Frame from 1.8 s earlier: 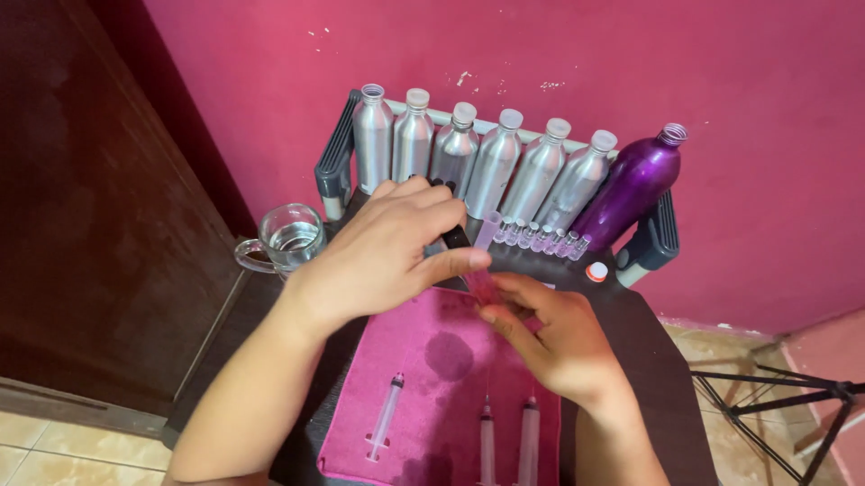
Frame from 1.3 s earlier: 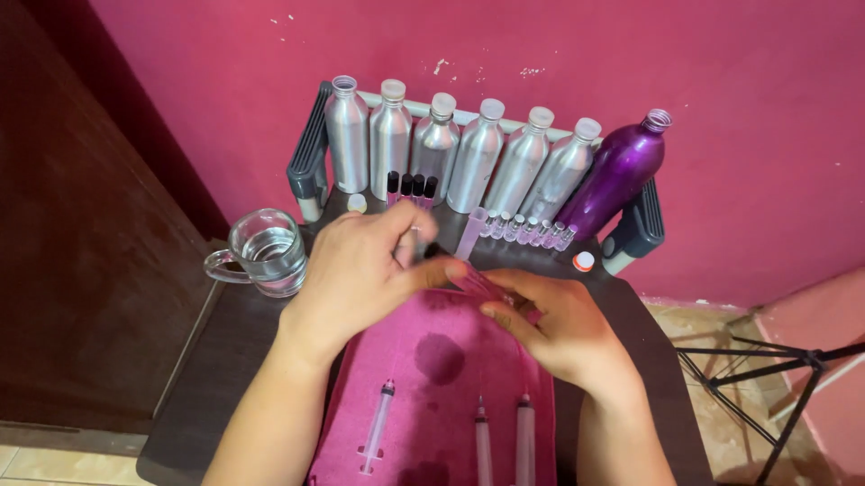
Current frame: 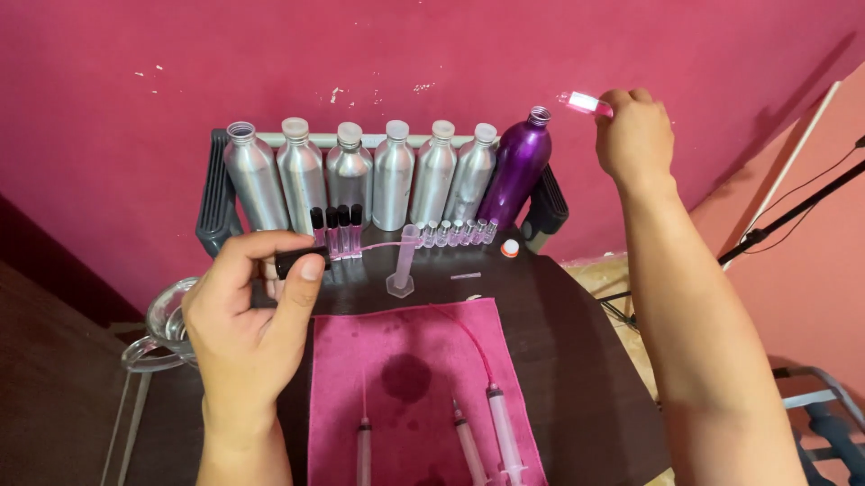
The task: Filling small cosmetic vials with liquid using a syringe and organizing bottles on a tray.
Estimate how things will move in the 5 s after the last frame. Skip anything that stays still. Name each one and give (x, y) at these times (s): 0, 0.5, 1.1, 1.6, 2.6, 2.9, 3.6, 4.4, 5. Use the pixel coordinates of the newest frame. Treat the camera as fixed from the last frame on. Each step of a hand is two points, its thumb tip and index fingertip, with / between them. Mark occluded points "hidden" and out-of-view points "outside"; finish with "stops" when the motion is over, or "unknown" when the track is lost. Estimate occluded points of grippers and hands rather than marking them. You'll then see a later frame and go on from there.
clear glass spray vial: (584, 103) (569, 101) (563, 99) (560, 97) (555, 149) (470, 235) (477, 244) (404, 287) (384, 274)
black spray cap with dip tube: (301, 261) (289, 265) (285, 263) (278, 268) (290, 246) (301, 256) (335, 256) (376, 257) (345, 246)
left hand: (313, 257)/(304, 249) (301, 261)/(287, 251) (300, 259)/(285, 249) (295, 267)/(279, 252) (302, 257)/(284, 224) (307, 272)/(275, 242) (339, 269)/(323, 244) (393, 266)/(383, 221) (369, 252)/(333, 205)
right hand: (609, 113)/(602, 109) (598, 107)/(592, 90) (608, 100)/(590, 88) (602, 95)/(585, 81) (549, 159)/(553, 138) (475, 250)/(470, 221) (484, 258)/(480, 226) (410, 303)/(406, 273) (398, 298)/(395, 270)

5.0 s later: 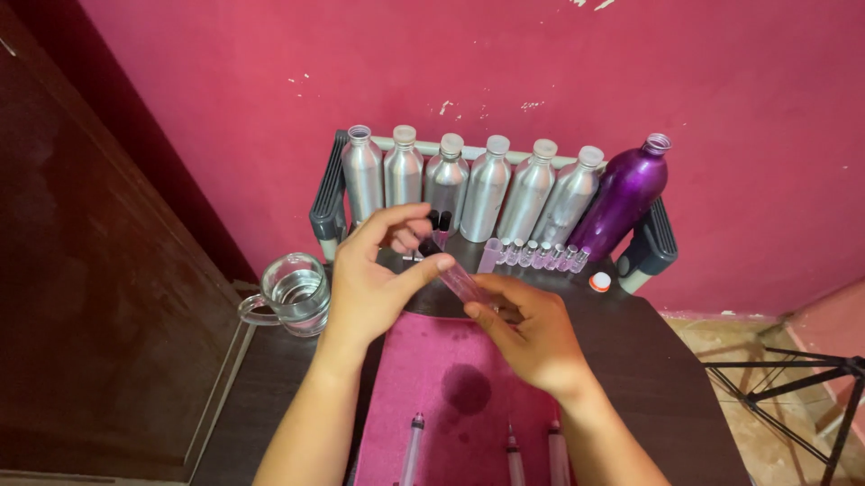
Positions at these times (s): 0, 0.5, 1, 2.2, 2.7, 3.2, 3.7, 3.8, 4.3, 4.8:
clear glass spray vial: (462, 283) (453, 300) (389, 247) (393, 245) stops
black spray cap with dip tube: (430, 250) (432, 268) (385, 221) (391, 218) stops
large syringe with red tube: (558, 459) (558, 459) (558, 459) (558, 459) (558, 459) (558, 459) (558, 459) (558, 475) (592, 477) outside
left hand: (451, 260)/(426, 210) (457, 290)/(451, 247) (385, 242)/(387, 224) (390, 235)/(397, 207) (416, 264)/(408, 230) (334, 445)/(334, 445) (316, 434)/(316, 426) (313, 437)/(313, 428) (323, 450)/(323, 444) (321, 453)/(323, 452)
right hand: (471, 309)/(474, 281) (460, 314)/(448, 291) (637, 362)/(677, 257) (766, 378)/(821, 273) outside outside outside outside outside outside

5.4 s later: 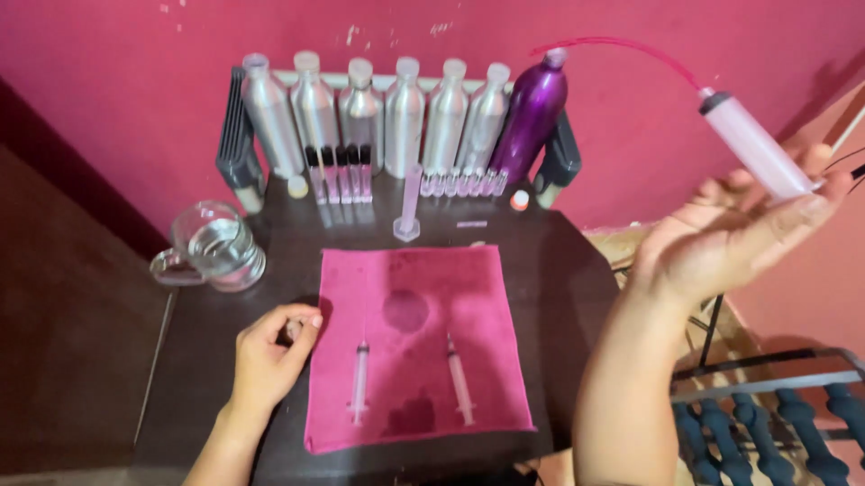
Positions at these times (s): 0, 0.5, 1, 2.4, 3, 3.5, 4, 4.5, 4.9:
large syringe with red tube: (757, 146) (705, 90) (691, 85) (610, 81) (617, 73) (619, 74) (621, 55) (606, 56) (604, 60)
left hand: (317, 319)/(318, 319) (335, 297)/(336, 293) (335, 294)/(336, 291) (334, 290)/(335, 290) (335, 290)/(336, 289) (336, 291)/(335, 292) stops
right hand: (808, 209)/(844, 173) (743, 132)/(775, 104) (722, 114)/(739, 101) (641, 90)/(640, 71) (648, 81)/(657, 57) (652, 78)/(659, 59) (631, 66)/(641, 58) (631, 56)/(632, 37) (623, 65)/(624, 55)

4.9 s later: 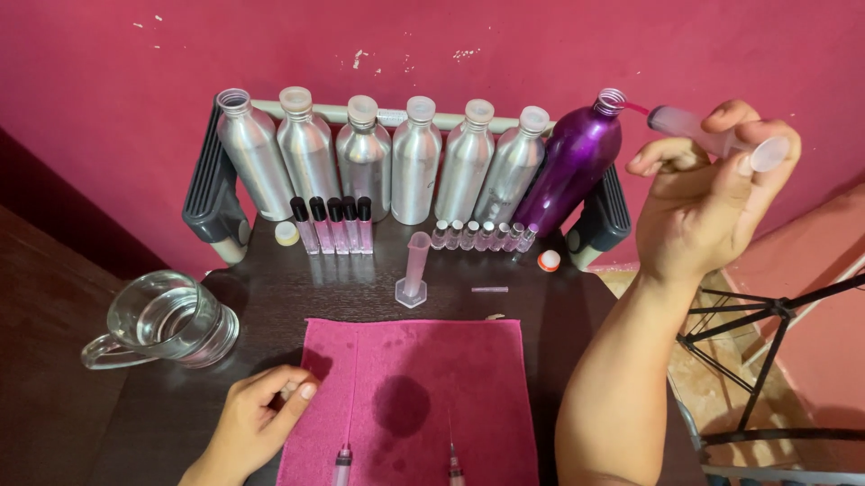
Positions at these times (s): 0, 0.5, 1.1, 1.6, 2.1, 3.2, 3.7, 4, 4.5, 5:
large syringe with red tube: (696, 131) (711, 137) (720, 141) (706, 135) (719, 139) (736, 174) (713, 399) outside outside outside
left hand: (312, 387)/(311, 391) (290, 392)/(314, 391) (270, 408)/(316, 393) (280, 400)/(314, 391) (302, 388)/(315, 390) (308, 388)/(308, 392) (310, 394)/(306, 407) (305, 409)/(306, 411) (307, 428)/(309, 378) (316, 447)/(311, 387)
right hand: (738, 154)/(740, 138) (776, 165)/(774, 146) (789, 169)/(794, 151) (765, 164)/(767, 149) (794, 198)/(780, 170) (828, 231)/(808, 220) outside outside outside outside

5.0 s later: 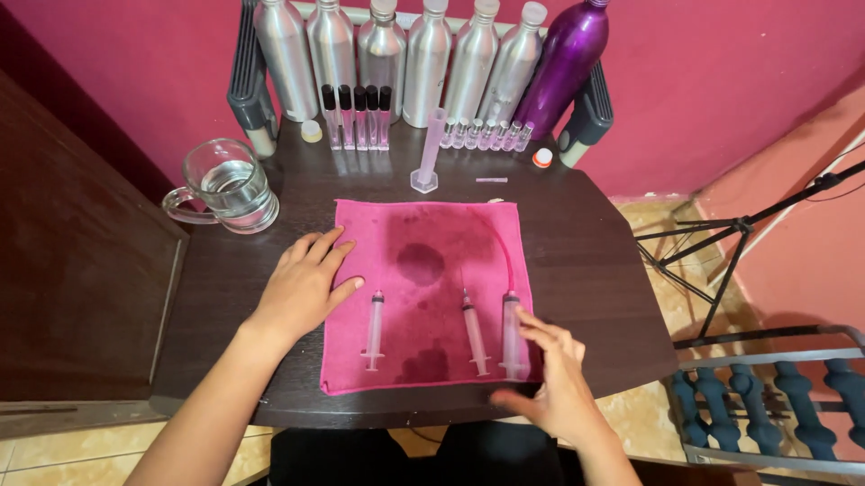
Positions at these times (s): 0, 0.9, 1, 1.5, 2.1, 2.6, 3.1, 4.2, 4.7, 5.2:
clear glass spray vial: (334, 131) (334, 131) (334, 131) (336, 134) (334, 137) (333, 148) (330, 169) stops
black-capped glass vial: (347, 117) (347, 117) (347, 117) (347, 119) (345, 121) (344, 131) (342, 152) stops
black-capped glass vial: (361, 117) (361, 117) (361, 117) (361, 117) (358, 123) (355, 132) (354, 153) stops
black-capped glass vial: (372, 117) (372, 117) (372, 117) (372, 117) (369, 124) (366, 133) (366, 156) stops
black-capped glass vial: (384, 117) (384, 117) (384, 117) (384, 122) (384, 134) (384, 142) (383, 162) stops
left hand: (360, 282)/(351, 241) (354, 214)/(351, 171) (360, 171)/(360, 122) (341, 115)/(345, 89) (345, 122)/(336, 96) (345, 135)/(330, 99) (339, 155)/(337, 133) (321, 158)/(327, 123) (323, 153)/(331, 120) (344, 159)/(342, 79)
right hand: (491, 401)/(518, 333) (557, 263)/(550, 246) (527, 230)/(521, 212) (400, 93)/(375, 81) (360, 116)/(360, 97) (360, 127)/(360, 112) (355, 146)/(356, 136) (385, 148)/(352, 100) (386, 147)/(342, 87) (387, 155)/(345, 74)

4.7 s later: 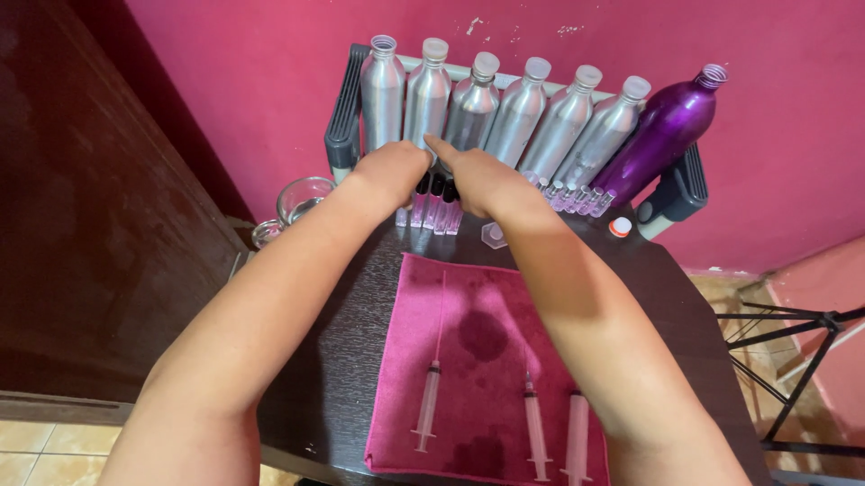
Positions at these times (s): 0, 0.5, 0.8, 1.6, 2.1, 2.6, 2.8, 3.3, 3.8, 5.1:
bunch of small silver-topped vials: (582, 200) (582, 200) (582, 200) (582, 200) (582, 200) (582, 200) (582, 200) (582, 200) (594, 200) (599, 242)
left hand: (402, 202)/(414, 171) (422, 210)/(433, 135) (449, 217)/(452, 170) (449, 209)/(457, 158) (450, 211)/(455, 169) (465, 213)/(491, 135) (543, 215)/(545, 177) (588, 219)/(596, 206) (567, 203)/(567, 192) (582, 247)/(580, 239)
right hand: (470, 207)/(435, 144) (470, 215)/(441, 133) (478, 216)/(454, 126) (466, 209)/(455, 127) (465, 214)/(459, 122) (614, 211)/(628, 173) (669, 252)/(671, 238) (620, 213)/(619, 187) (606, 203)/(596, 187) (606, 253)/(599, 247)

